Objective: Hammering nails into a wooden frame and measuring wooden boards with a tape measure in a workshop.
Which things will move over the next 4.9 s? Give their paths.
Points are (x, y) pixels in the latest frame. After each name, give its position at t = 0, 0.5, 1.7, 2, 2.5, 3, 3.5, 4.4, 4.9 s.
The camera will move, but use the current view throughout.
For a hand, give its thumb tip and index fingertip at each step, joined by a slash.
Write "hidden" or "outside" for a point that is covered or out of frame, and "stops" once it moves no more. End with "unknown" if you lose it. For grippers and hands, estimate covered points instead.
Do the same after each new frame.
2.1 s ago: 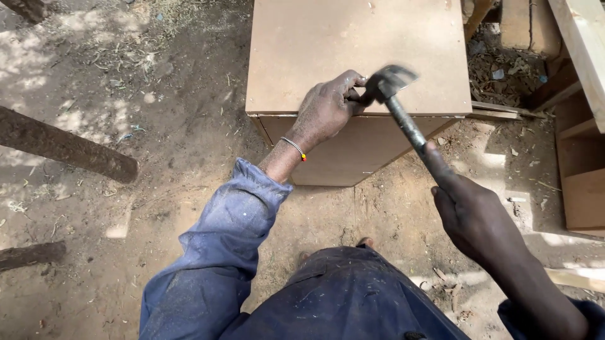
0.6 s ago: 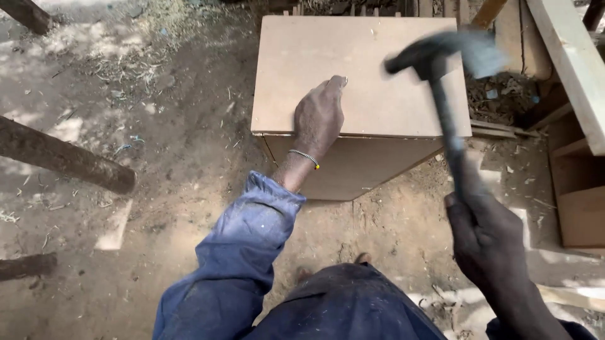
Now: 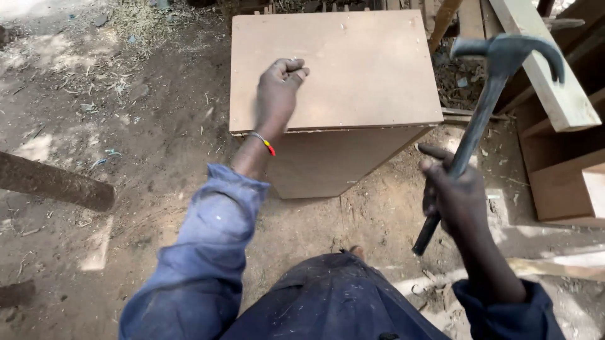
metal claw hammer: (482, 115) (394, 6) (411, 106) (417, 136) (412, 185) (411, 235) (418, 267) (427, 211) (428, 227)
stepped wooden shelf frame: (333, 109) (333, 101) (348, 175) (351, 196) (349, 244) (322, 274) (335, 301) (325, 269) (322, 273)
left hand: (303, 71)/(303, 66) (274, 21)/(269, 23) (273, 124)/(285, 130) (293, 150)/(280, 143) (293, 215)/(273, 197) (286, 280)/(271, 255) (287, 311)/(284, 300) (257, 252)/(249, 259) (263, 268)/(247, 273)
right hand: (422, 163)/(428, 145) (384, 23)/(400, 25) (405, 127)/(418, 122) (409, 163)/(419, 145) (411, 221)/(423, 204) (407, 271)/(423, 249) (426, 315)/(436, 299) (406, 229)/(413, 234) (410, 252)/(416, 259)

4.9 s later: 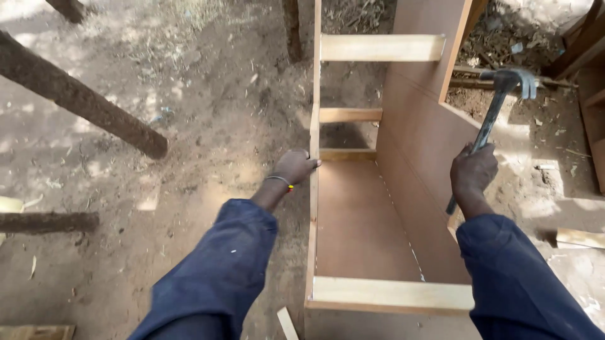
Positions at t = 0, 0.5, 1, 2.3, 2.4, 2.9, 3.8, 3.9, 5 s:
metal claw hammer: (491, 118) (477, 164) (481, 214) (507, 213) (505, 232) (501, 259) outside outside (309, 210)
stepped wooden shelf frame: (378, 161) (382, 181) (384, 193) (383, 200) (380, 209) (374, 219) (385, 171) stops
left hand: (318, 164)/(302, 171) (328, 58)/(305, 65) (317, 70)/(313, 71) (319, 210)/(312, 189) (319, 224)/(312, 203) (316, 248)/(311, 230) outside outside (231, 91)/(242, 107)
right hand: (469, 148)/(475, 156) (468, 185)/(474, 196) (465, 234)/(475, 242) (470, 220)/(471, 231) (467, 237)/(468, 248) (464, 258)/(463, 269) outside outside (275, 200)/(300, 188)

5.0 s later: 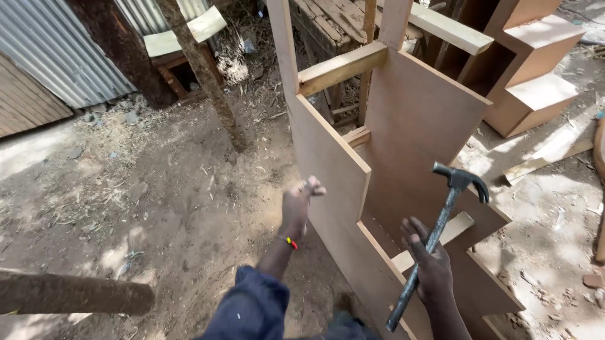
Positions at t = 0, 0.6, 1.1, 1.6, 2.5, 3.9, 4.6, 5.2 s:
metal claw hammer: (439, 227) (387, 187) (402, 185) (375, 162) (240, 128) (321, 62) (305, 61) (290, 48)
stepped wooden shelf frame: (388, 179) (388, 179) (368, 166) (360, 164) (379, 168) (358, 171) (374, 149) (354, 139)
left hand: (312, 176)/(320, 184) (246, 77)/(263, 90) (304, 72)/(302, 70) (325, 73)/(323, 78) (362, 50)/(356, 67) (374, 82)/(365, 93) (360, 73)/(354, 81) (340, 70)/(334, 73)
right hand: (411, 234)/(411, 219) (363, 190)/(371, 183) (373, 183)/(382, 186) (357, 154)/(363, 161) (242, 119)/(241, 123) (315, 62)/(326, 63) (296, 60)/(308, 63) (282, 48)/(288, 51)

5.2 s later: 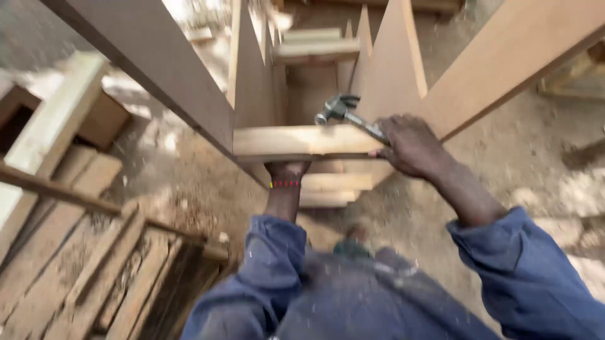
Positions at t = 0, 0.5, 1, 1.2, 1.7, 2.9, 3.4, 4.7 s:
metal claw hammer: (371, 129) (370, 132) (379, 141) (390, 162) (510, 209) outside outside outside
handful of nails: hidden hidden hidden (315, 171) hidden hidden (543, 60) outside
left hand: (267, 161)/(281, 159) (286, 151)/(297, 150) (285, 149)/(292, 150) (311, 159)/(314, 163) (408, 168)/(419, 166) (595, 80)/(595, 89) (540, 50)/(546, 50) outside
right hand: (374, 153)/(380, 124) (370, 154)/(375, 124) (383, 161)/(384, 127) (392, 177)/(387, 149) (513, 231)/(499, 213) outside outside outside

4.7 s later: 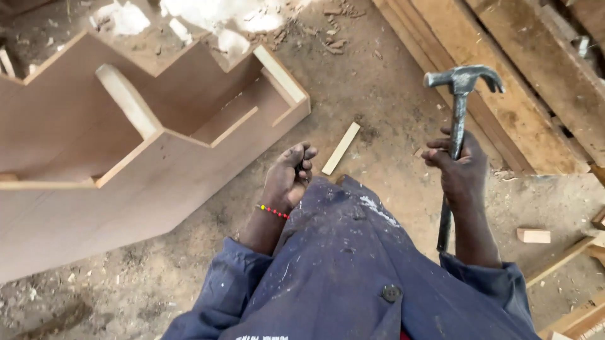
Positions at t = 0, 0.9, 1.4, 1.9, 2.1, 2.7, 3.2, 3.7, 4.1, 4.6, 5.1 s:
metal claw hammer: (458, 134) (502, 156) (509, 62) outside outside outside outside outside outside stops
handful of nails: (299, 168) (355, 124) (385, 43) outside outside outside outside outside outside hidden hidden
left hand: (300, 150)/(305, 148) (359, 104)/(365, 102) (389, 22)/(396, 21) outside outside outside outside outside outside outside outside
right hand: (432, 154)/(443, 134) (488, 155)/(501, 141) (497, 65)/(508, 49) outside outside outside outside outside outside outside outside

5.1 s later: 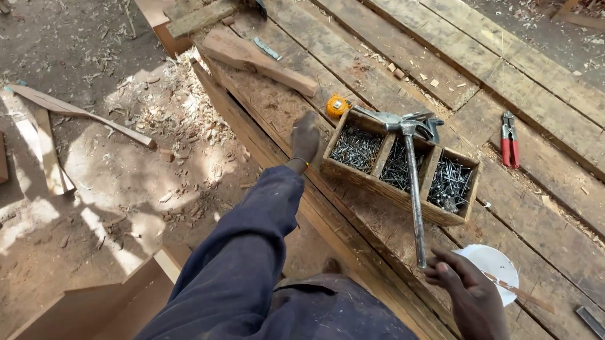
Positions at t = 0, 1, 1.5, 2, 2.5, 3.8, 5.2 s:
yellow-orange tape measure: (337, 106) (342, 102) (341, 105) (340, 219) outside outside outside
left hand: (311, 128)/(313, 111) (337, 102)/(348, 91) (333, 109)/(341, 106) (327, 226)/(359, 208) outside outside outside
right hand: (442, 265)/(433, 249) outside/(412, 334) (394, 304)/(389, 287) (360, 235)/(359, 224) outside outside outside

